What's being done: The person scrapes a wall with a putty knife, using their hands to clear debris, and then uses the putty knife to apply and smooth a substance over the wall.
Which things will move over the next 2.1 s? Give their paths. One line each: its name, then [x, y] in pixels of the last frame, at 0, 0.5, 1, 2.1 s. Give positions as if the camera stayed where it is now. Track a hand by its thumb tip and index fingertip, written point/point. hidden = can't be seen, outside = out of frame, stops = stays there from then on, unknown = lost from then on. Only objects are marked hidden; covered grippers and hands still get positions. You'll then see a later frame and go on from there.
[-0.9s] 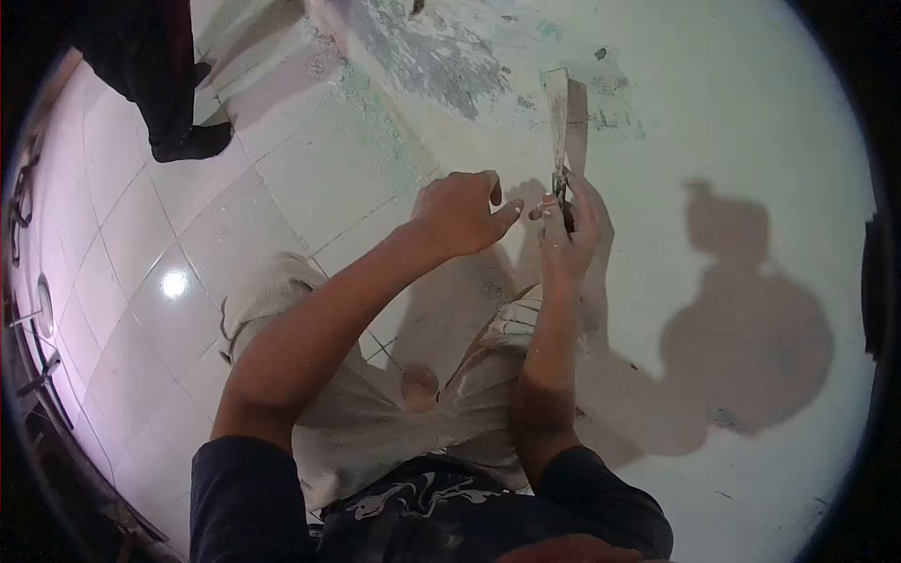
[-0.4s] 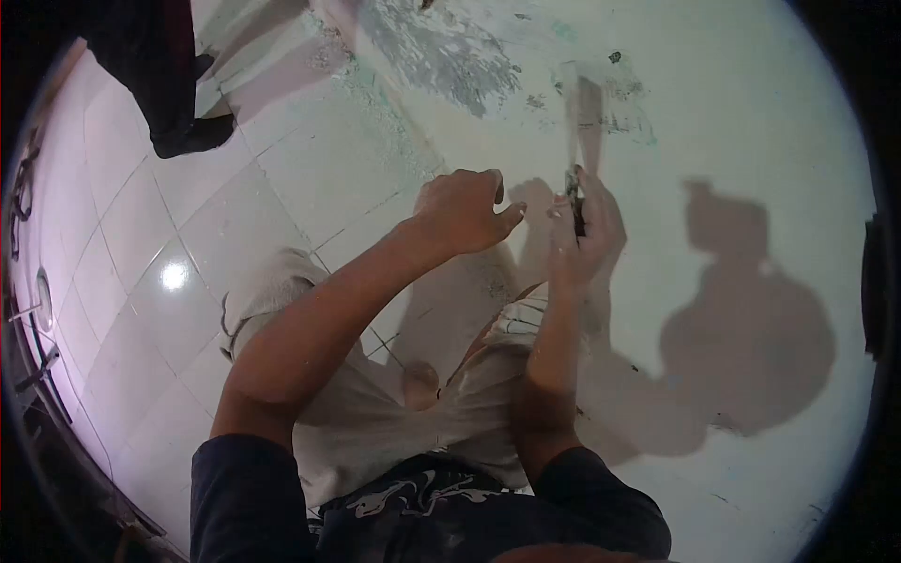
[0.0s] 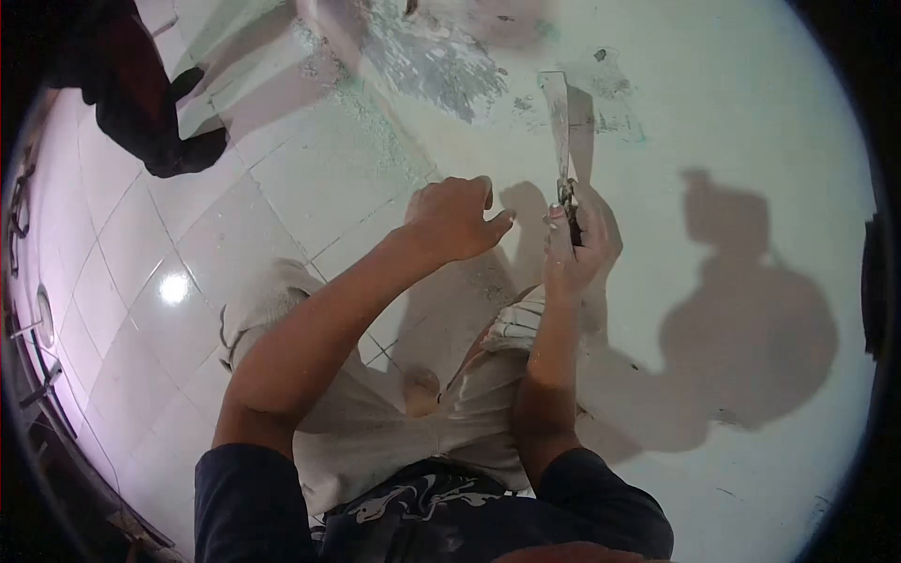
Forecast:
wide metal putty knife with dark handle: [562, 152] [590, 164] [585, 161] [549, 167]
left hand: [505, 217]/[478, 206] [509, 218]/[480, 206] [536, 215]/[531, 209] [519, 223]/[526, 234]
right hand: [557, 207]/[569, 187] [557, 209]/[559, 193] [557, 211]/[540, 196] [551, 174]/[554, 162]

